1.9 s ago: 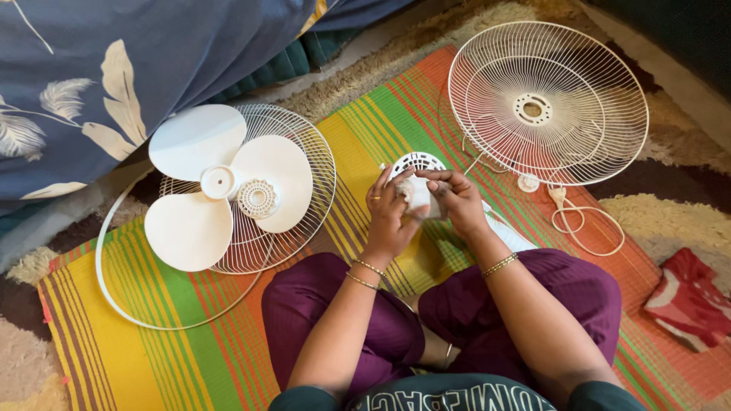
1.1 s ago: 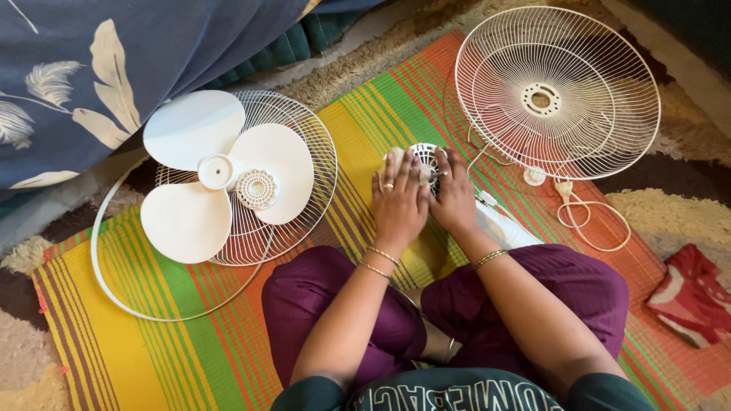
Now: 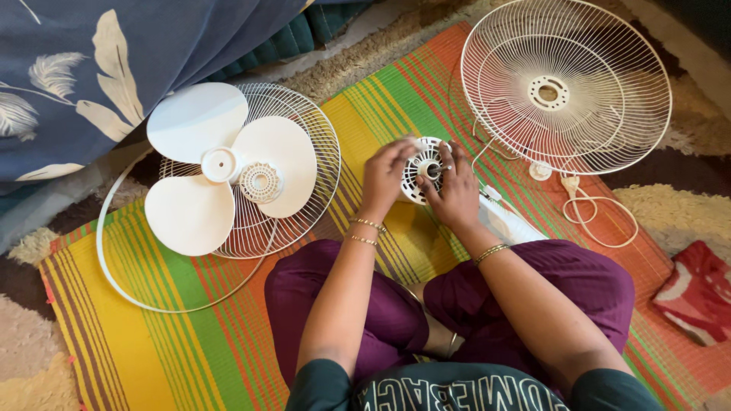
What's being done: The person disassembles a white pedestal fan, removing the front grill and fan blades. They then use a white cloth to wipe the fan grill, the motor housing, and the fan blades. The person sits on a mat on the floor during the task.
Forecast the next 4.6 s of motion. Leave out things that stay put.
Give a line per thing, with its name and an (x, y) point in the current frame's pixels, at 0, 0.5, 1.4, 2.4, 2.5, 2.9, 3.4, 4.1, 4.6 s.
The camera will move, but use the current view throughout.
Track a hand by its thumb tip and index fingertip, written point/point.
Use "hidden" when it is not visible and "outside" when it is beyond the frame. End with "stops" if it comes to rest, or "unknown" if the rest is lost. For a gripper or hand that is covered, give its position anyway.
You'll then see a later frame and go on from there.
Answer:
white cleaning cloth: (413, 145) (421, 147) (417, 144) (402, 183) (403, 183) (394, 164) stops
left hand: (408, 152)/(412, 140) (412, 146)/(414, 137) (419, 140)/(419, 136) (416, 194)/(387, 175) (417, 192)/(384, 175) (404, 174)/(381, 154) stops

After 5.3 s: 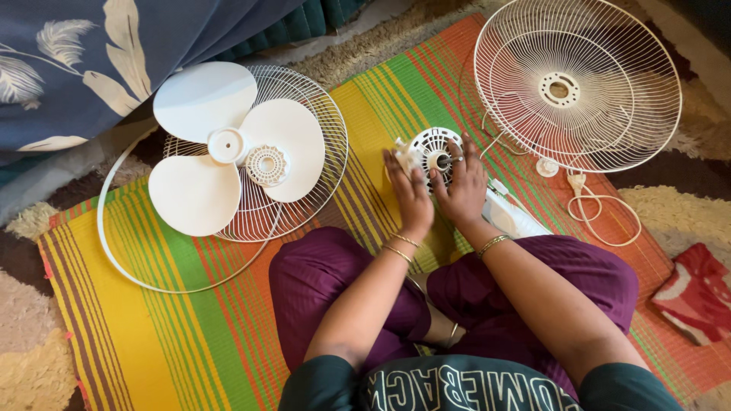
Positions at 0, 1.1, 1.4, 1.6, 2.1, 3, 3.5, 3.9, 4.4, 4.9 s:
white cleaning cloth: (407, 156) (402, 157) (408, 146) (402, 151) (394, 147) (414, 134) (397, 142) (376, 160) (377, 163) (384, 175)
left hand: (418, 170)/(394, 149) (412, 160)/(395, 139) (413, 151)/(409, 142) (404, 154)/(404, 155) (396, 149)/(404, 137) (408, 147)/(411, 135) (394, 153)/(396, 149) (385, 161)/(394, 163) (388, 161)/(399, 163) (387, 164)/(403, 169)
right hand: (434, 170)/(454, 140) (432, 170)/(452, 141) (433, 170)/(453, 141) (433, 170)/(452, 142) (429, 174)/(456, 141) (429, 169)/(456, 137) (429, 169)/(456, 136) (422, 173)/(459, 123) (420, 200)/(459, 143) (454, 169)/(478, 126)

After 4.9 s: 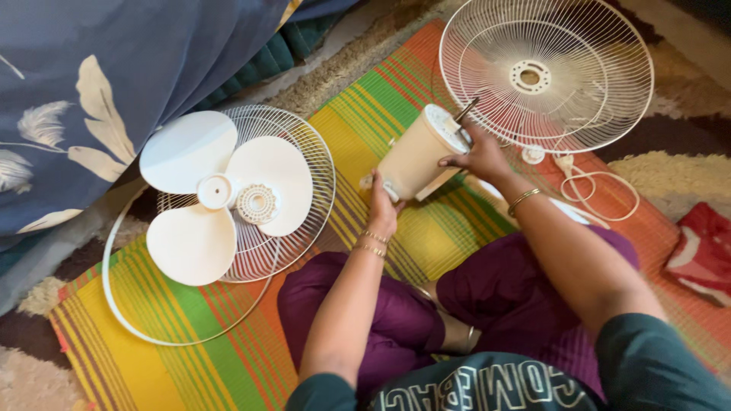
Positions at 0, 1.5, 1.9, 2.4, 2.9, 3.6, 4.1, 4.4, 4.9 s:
white cleaning cloth: (375, 184) (421, 163) (407, 179) (399, 175) (400, 169) (394, 171) (401, 170) (435, 138) (400, 167)
white fan motor housing and stand: (424, 154) (409, 165) (416, 164) (416, 162) (416, 160) (416, 162) (417, 162) (410, 167) (418, 165)
left hand: (374, 172)/(392, 173) (376, 179)/(375, 165) (366, 177)/(374, 166) (359, 179)/(366, 174) (360, 177)/(367, 170) stops
right hand: (438, 165)/(454, 118) (419, 179)/(427, 145) (397, 216)/(387, 185) (393, 216)/(380, 189) (394, 211)/(386, 178) (394, 209)/(382, 179) (395, 211)/(387, 180) (412, 174)/(411, 144) (397, 198)/(391, 167)

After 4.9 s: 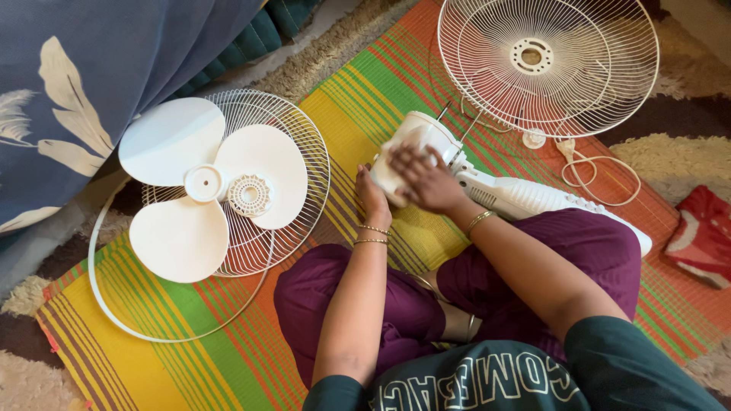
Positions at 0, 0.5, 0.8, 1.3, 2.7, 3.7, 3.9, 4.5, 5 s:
white cleaning cloth: (400, 158) (416, 163) (427, 151) (420, 150) (436, 165) (462, 130) (452, 143) (459, 133) (471, 127)
left hand: (357, 165)/(369, 161) (365, 166)/(375, 167) (398, 167)/(381, 154) (416, 181)/(413, 167) (430, 177)/(428, 176) (374, 180)/(374, 180) (373, 170)/(371, 166) (394, 160)/(380, 162) (397, 163)/(384, 155)
right hand: (397, 189)/(391, 158) (394, 207)/(399, 172) (419, 184)/(416, 156) (425, 181)/(418, 162) (438, 171)/(436, 167) (472, 133)/(474, 123) (464, 148)/(464, 138) (447, 176)/(471, 131) (457, 161)/(477, 131)

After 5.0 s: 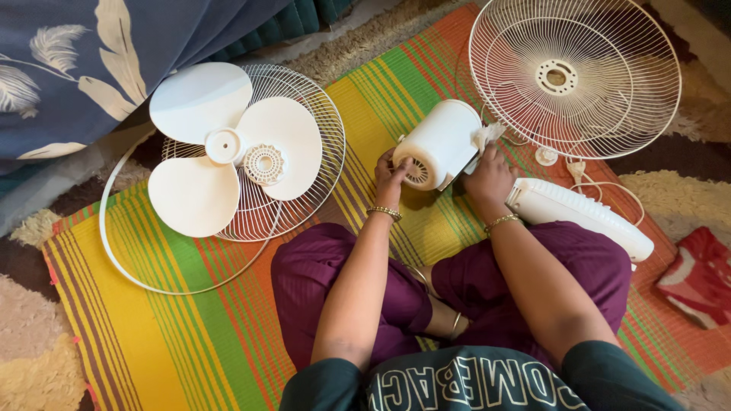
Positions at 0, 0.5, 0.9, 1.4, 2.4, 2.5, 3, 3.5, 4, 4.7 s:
white cleaning cloth: (488, 137) (463, 171) (466, 153) (469, 128) (451, 131) (457, 140) (427, 142) (443, 115) (505, 123) (423, 139)
white fan motor housing and stand: (439, 146) (428, 160) (425, 158) (427, 159) (432, 154) (432, 155) (434, 154) (436, 154) (436, 149) (428, 171)
left hand: (410, 159)/(398, 149) (421, 163)/(392, 139) (419, 159)/(396, 134) (424, 171)/(394, 131) (433, 173)/(413, 136) (437, 182)/(420, 140) (449, 186)/(404, 131) (450, 188)/(401, 132) (448, 181)/(398, 129) (418, 166)/(410, 128)
right hand: (468, 168)/(493, 142) (457, 201)/(471, 167) (445, 195)/(457, 158) (475, 145)/(484, 142) (393, 166)/(398, 133) (389, 155)/(403, 131) (403, 103)/(420, 111) (470, 56)/(460, 85) (565, 87)/(558, 87) (439, 107)/(437, 108)

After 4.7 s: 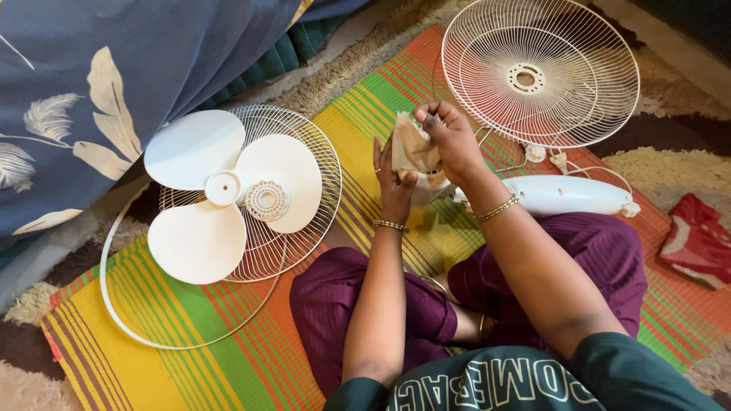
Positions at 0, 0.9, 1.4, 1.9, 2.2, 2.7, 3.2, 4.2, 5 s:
white cleaning cloth: (413, 145) (373, 134) (408, 128) (407, 137) (405, 135) (408, 126) (445, 115) (453, 143) (447, 169)
white fan motor housing and stand: (425, 174) (424, 173) (424, 173) (424, 173) (424, 173) (424, 173) (429, 158) (435, 171) (426, 175)
left hand: (413, 171)/(399, 137) (368, 150)/(374, 148) (389, 154)/(381, 136) (394, 156)/(392, 146) (387, 158)/(386, 151) (417, 159)/(407, 139) (446, 173)/(407, 139) (454, 198)/(406, 161) (444, 203)/(384, 167)
right hand: (424, 111)/(422, 113) (423, 110)/(417, 120) (419, 140)/(415, 126) (421, 149)/(415, 128) (409, 144)/(414, 129) (421, 128)/(416, 123) (448, 111)/(444, 102) (462, 150)/(457, 136) (448, 191)/(438, 174)

